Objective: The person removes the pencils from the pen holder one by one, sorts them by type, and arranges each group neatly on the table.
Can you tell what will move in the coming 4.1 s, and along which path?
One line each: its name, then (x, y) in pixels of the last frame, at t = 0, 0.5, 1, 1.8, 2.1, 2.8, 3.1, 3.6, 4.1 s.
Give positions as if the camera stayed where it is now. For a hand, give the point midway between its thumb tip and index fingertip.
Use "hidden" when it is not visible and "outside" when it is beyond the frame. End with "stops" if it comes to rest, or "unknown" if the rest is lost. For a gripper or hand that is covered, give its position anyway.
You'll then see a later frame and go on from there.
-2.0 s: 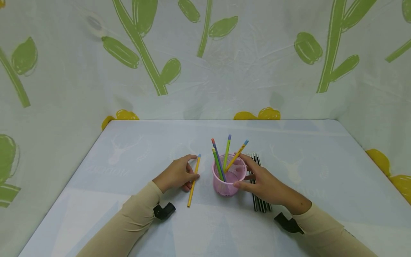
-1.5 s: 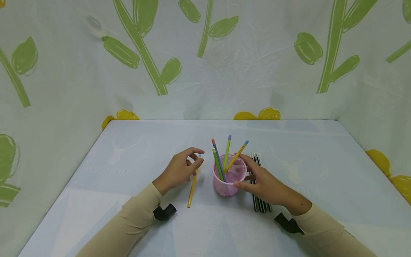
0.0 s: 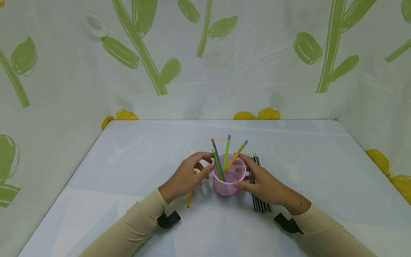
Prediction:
green pencil with yellow cap: (218, 166) (217, 167) (216, 169) (213, 164) (210, 160) (201, 152) (197, 152) (193, 155) (192, 158)
left hand: (214, 162) (214, 164) (212, 166) (209, 159) (204, 154) (192, 144) (190, 141) (188, 139) (191, 142)

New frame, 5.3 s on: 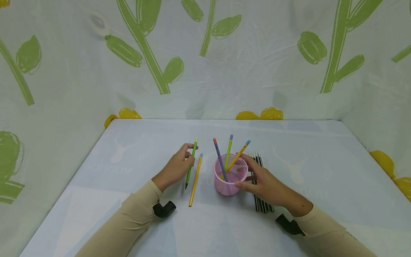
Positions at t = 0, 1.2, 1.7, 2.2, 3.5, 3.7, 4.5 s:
green pencil with yellow cap: (191, 164) (194, 173) (193, 175) (192, 182) stops
left hand: (194, 152) (198, 162) (199, 165) (199, 166) (213, 156) (216, 158) (216, 160)

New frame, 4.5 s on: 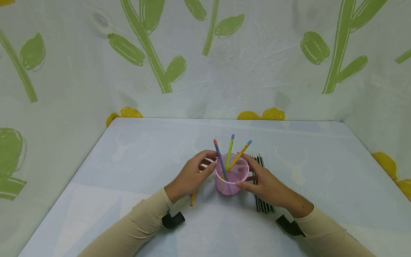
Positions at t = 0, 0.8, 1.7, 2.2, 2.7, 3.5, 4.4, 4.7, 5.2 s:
purple pencil with pink eraser: (221, 161) (217, 163) (203, 148) (193, 143) (193, 153) (192, 169) (191, 175) stops
left hand: (218, 160) (215, 161) (200, 143) (190, 135) (194, 141) (193, 156) (196, 164) stops

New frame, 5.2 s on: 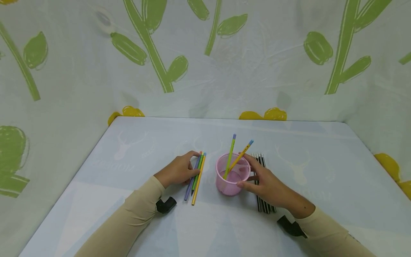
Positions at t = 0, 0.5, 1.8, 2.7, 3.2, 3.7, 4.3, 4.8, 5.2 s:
lime green pencil with purple eraser: (231, 155) (231, 155) (231, 155) (231, 155) (230, 155) (228, 153) (224, 148) (214, 138) (204, 135)
left hand: (199, 164) (200, 162) (230, 153) (230, 156) (230, 155) (229, 152) (225, 145) (213, 131) (203, 124)

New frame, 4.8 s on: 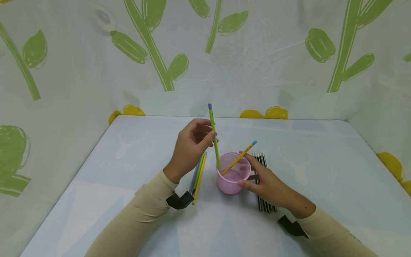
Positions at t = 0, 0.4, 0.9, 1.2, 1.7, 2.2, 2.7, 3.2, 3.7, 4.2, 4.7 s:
lime green pencil with purple eraser: (215, 137) (205, 134) (203, 147) (202, 155) (195, 161) (192, 168) (191, 171) (190, 174) (190, 174) (191, 176) (195, 162)
left hand: (213, 130) (203, 123) (205, 132) (205, 139) (198, 145) (196, 153) (196, 157) (196, 160) (197, 161) (197, 161) (204, 141)

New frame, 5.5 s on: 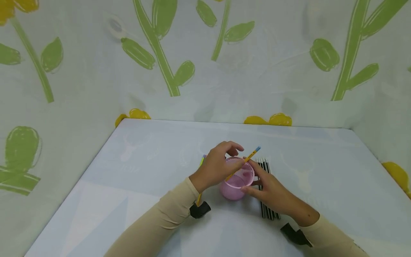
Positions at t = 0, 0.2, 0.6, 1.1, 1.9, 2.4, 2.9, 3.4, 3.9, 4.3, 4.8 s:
yellow-orange pencil with blue eraser: (243, 163) (243, 163) (243, 163) (243, 162) (243, 163) (242, 163) (242, 161) (241, 158) (237, 145) (227, 136) (221, 135)
left hand: (243, 158) (244, 160) (243, 162) (242, 165) (242, 166) (241, 165) (241, 162) (241, 157) (236, 147) (226, 138) (219, 132)

